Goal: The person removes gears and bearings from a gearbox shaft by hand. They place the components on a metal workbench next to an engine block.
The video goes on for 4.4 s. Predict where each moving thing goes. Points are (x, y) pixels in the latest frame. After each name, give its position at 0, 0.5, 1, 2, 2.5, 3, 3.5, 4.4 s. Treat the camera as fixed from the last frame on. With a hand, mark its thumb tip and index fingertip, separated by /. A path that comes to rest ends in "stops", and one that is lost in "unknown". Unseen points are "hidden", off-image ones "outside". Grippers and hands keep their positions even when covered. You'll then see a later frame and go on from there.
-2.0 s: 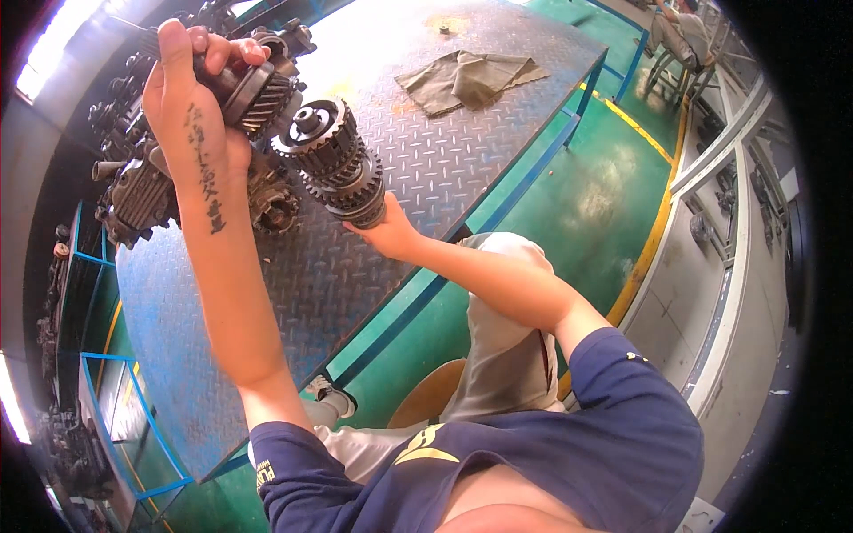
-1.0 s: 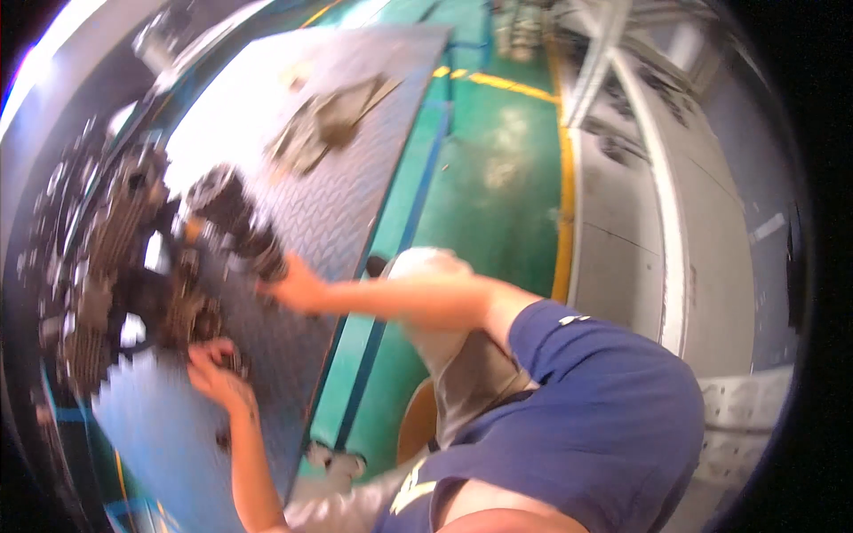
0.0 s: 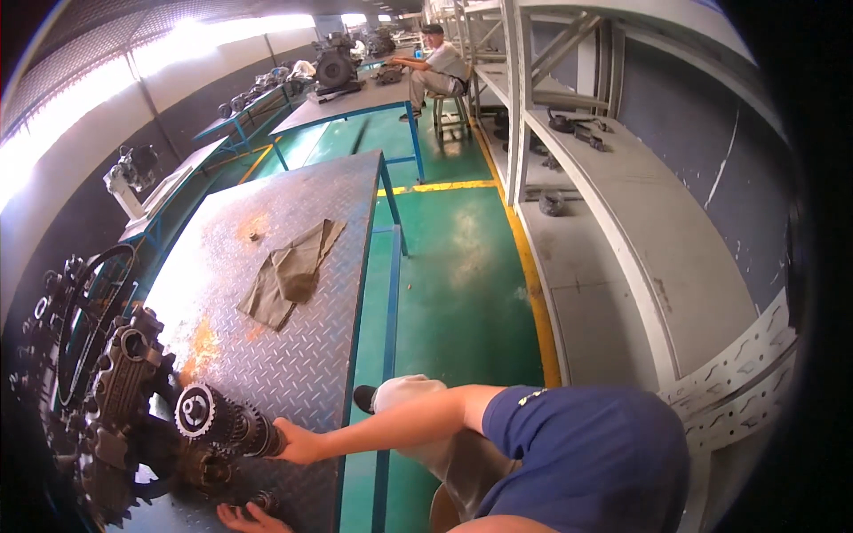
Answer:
long steel gearbox shaft: (240, 429) (234, 426) (236, 449) (243, 462) (220, 438) (225, 386) (235, 350) (235, 366)
large wide toothed gear: (203, 412) (194, 411) (197, 443) (201, 464) (158, 497) outside outside outside
small helical gear: (229, 424) (224, 422) (223, 447) (231, 462) (235, 440) (241, 399) (250, 369) (248, 381)
small needle roller bearing: hidden hidden hidden hidden hidden (224, 384) (234, 348) (234, 364)
spur gear with grooved collar: (260, 436) (258, 434) (258, 451) (261, 460) (266, 446) (266, 419) (275, 402) (273, 409)
left hand: (245, 503)/(221, 505) (254, 515)/(186, 518) (222, 449)/(155, 417) (230, 460)/(180, 442) (186, 499)/(125, 467) outside/(208, 527) outside/(261, 529) outside/(264, 532)
right hand: (263, 462)/(258, 444) (265, 455)/(259, 449) (268, 467)/(266, 463) (269, 472)/(269, 467) (272, 466)/(261, 457) (273, 453)/(263, 437) stops

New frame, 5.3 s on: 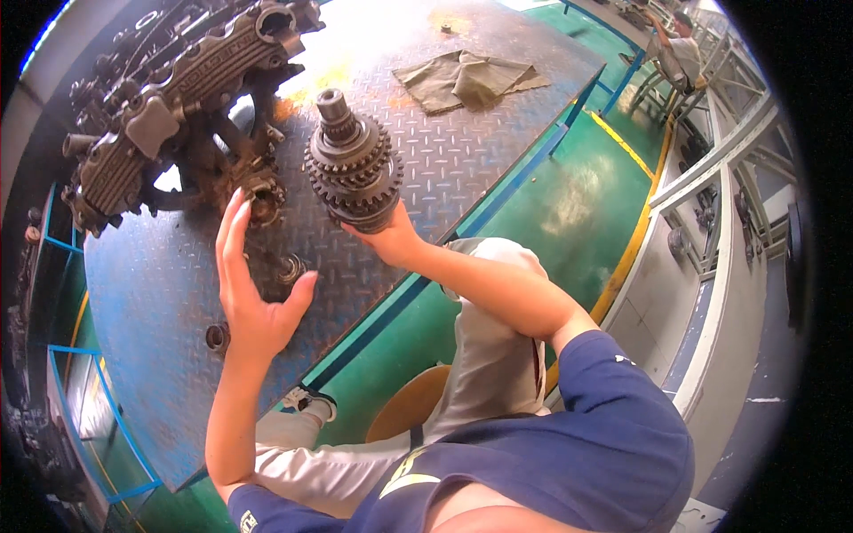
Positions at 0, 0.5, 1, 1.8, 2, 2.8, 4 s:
long steel gearbox shaft: (341, 131) (315, 147) (279, 142) (287, 156) (292, 151) (359, 137) (407, 104)
small helical gear: (348, 152) (341, 154) (312, 149) (318, 164) (323, 159) (117, 270) (216, 375)
small needle roller bearing: (340, 128) hidden hidden hidden hidden (359, 137) (408, 100)
spur gear with grooved collar: (360, 192) (356, 200) (338, 200) (341, 205) (347, 202) (366, 177) (400, 162)
left hand: (310, 267)/(248, 207) (364, 180)/(331, 109) (337, 168)/(307, 110) (347, 191)/(315, 122) (357, 196)/(331, 120) (157, 303)/(81, 221) (228, 378)/(201, 366)
right hand: (341, 229)/(342, 203) (339, 227)/(335, 211) (332, 231)/(327, 217) (334, 233)/(330, 220) (336, 231)/(332, 218) (342, 219)/(357, 188) (361, 213)/(375, 218)

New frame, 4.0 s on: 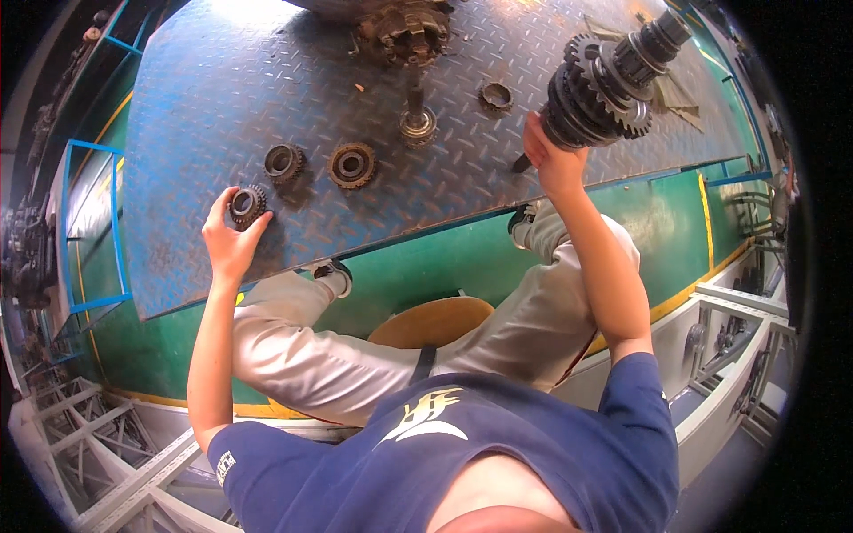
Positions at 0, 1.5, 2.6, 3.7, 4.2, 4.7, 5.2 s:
long steel gearbox shaft: (634, 61) (551, 58) (587, 52) (546, 47) (524, 39) (519, 42) (493, 47)
small helical gear: (247, 205) (283, 220) stops
small needle roller bearing: (637, 59) (575, 56) (301, 81) (312, 190) (341, 197) (396, 211) hidden
spur gear with grooved collar: (594, 99) (543, 94) (565, 89) (540, 88) (551, 92) (545, 88) (514, 92)
left hand: (261, 214)/(235, 189) (367, 101)/(339, 26) (304, 99)/(285, 75) (310, 188)/(292, 160) (591, 130)/(582, 31) (584, 122)/(564, 33) (605, 135)/outside
right hand: (526, 114)/(536, 128) (500, 119)/(516, 99) (507, 116)/(519, 101) (500, 118)/(515, 97) (504, 111)/(503, 94) (503, 111)/(502, 96) (496, 120)/(496, 99)

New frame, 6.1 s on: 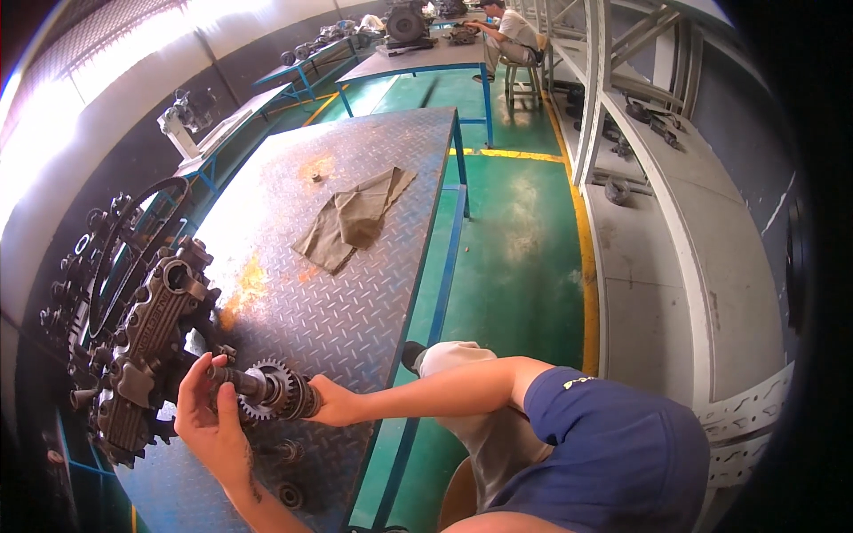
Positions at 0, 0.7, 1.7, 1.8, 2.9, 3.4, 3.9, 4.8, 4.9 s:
long steel gearbox shaft: (256, 388) (255, 383) (249, 377) (249, 375) (240, 375) (251, 375) (260, 386) (252, 385) (251, 386)
spur gear with grooved collar: (284, 393) (282, 390) (281, 385) (280, 383) (273, 385) (285, 387) (297, 394) (304, 399) (304, 400)
left hand: (231, 385)/(204, 355) (290, 414)/(243, 376) (256, 393)/(243, 375) (257, 393)/(243, 375) (252, 391)/(235, 373) (260, 393)/(241, 375) (286, 397)/(251, 373) (271, 386)/(262, 371) (270, 387)/(262, 372)
right hand: (296, 417)/(290, 409) (295, 415)/(293, 409) (297, 416)/(291, 409) (297, 414)/(290, 408) (294, 411)/(298, 406) (299, 414)/(292, 406) (308, 421)/(305, 413) (316, 425)/(304, 411) (320, 430)/(302, 413)

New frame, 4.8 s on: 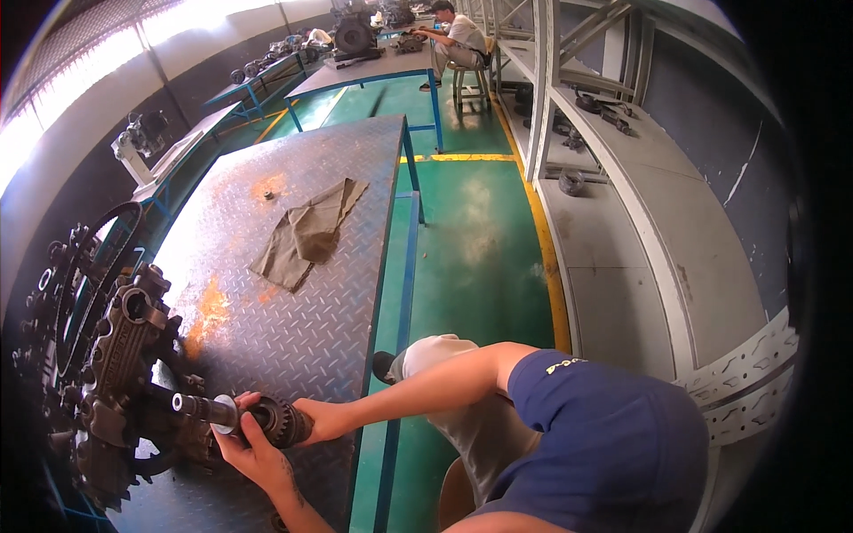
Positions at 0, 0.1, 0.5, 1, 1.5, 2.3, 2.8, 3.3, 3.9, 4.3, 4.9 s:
long steel gearbox shaft: (224, 413) (223, 415) (225, 418) (230, 417) (236, 414) (235, 411) (229, 411) (218, 414) (212, 432) (213, 437) (210, 428)
spur gear with grooved collar: (279, 422) (279, 423) (283, 423) (283, 424) (288, 423) (299, 425) (303, 427) (304, 427) (305, 431) stops
left hand: (243, 413)/(232, 398) (242, 413)/(232, 398) (248, 417)/(226, 398) (252, 416)/(228, 397) (256, 413)/(236, 394) (256, 412)/(239, 396) (251, 413)/(233, 399) (241, 413)/(226, 398) (235, 435)/(218, 416) (237, 437)/(223, 424) (236, 429)/(223, 416)
right hand: (296, 448)/(281, 435) (300, 453)/(279, 437) (311, 459)/(267, 426) (307, 456)/(274, 432) (310, 452)/(283, 433) (322, 449)/(304, 435) (326, 452)/(301, 428) (329, 447)/(308, 422) (333, 446)/(307, 425) (332, 442)/(306, 424) (400, 233)/(319, 269)

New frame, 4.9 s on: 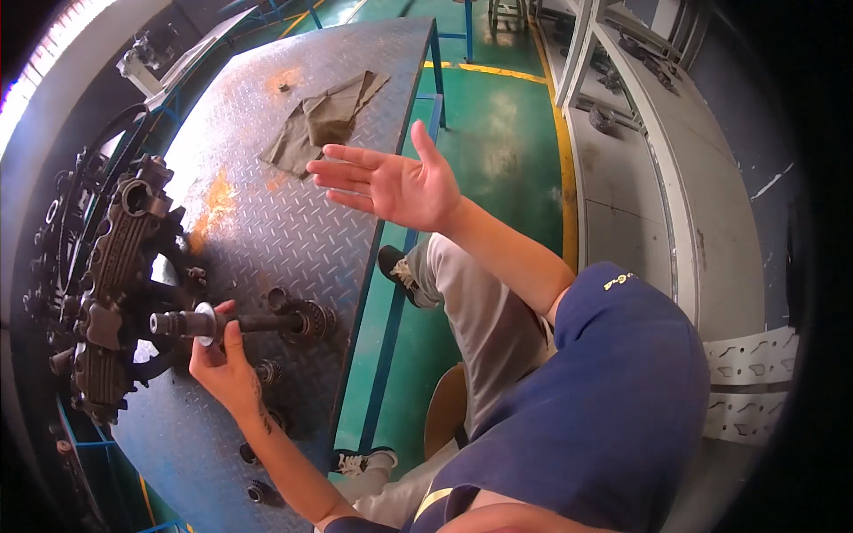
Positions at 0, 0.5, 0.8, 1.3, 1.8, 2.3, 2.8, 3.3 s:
long steel gearbox shaft: (208, 324) (211, 337) (216, 331) (227, 328) (239, 317) (236, 308) (218, 291) (218, 313)
left hand: (233, 324)/(222, 310) (237, 333)/(223, 320) (239, 326)/(225, 312) (250, 325)/(230, 308) (259, 316)/(246, 303) (255, 309)/(248, 300) (255, 304)/(245, 295) (278, 334)/(250, 313)
right hand: (419, 123)/(331, 155) (431, 179)/(421, 187) (483, 294)/(478, 282) (456, 240)/(442, 245) (449, 267)/(435, 240) (440, 249)/(427, 251) (196, 333)/(168, 286) (198, 349)/(200, 336)

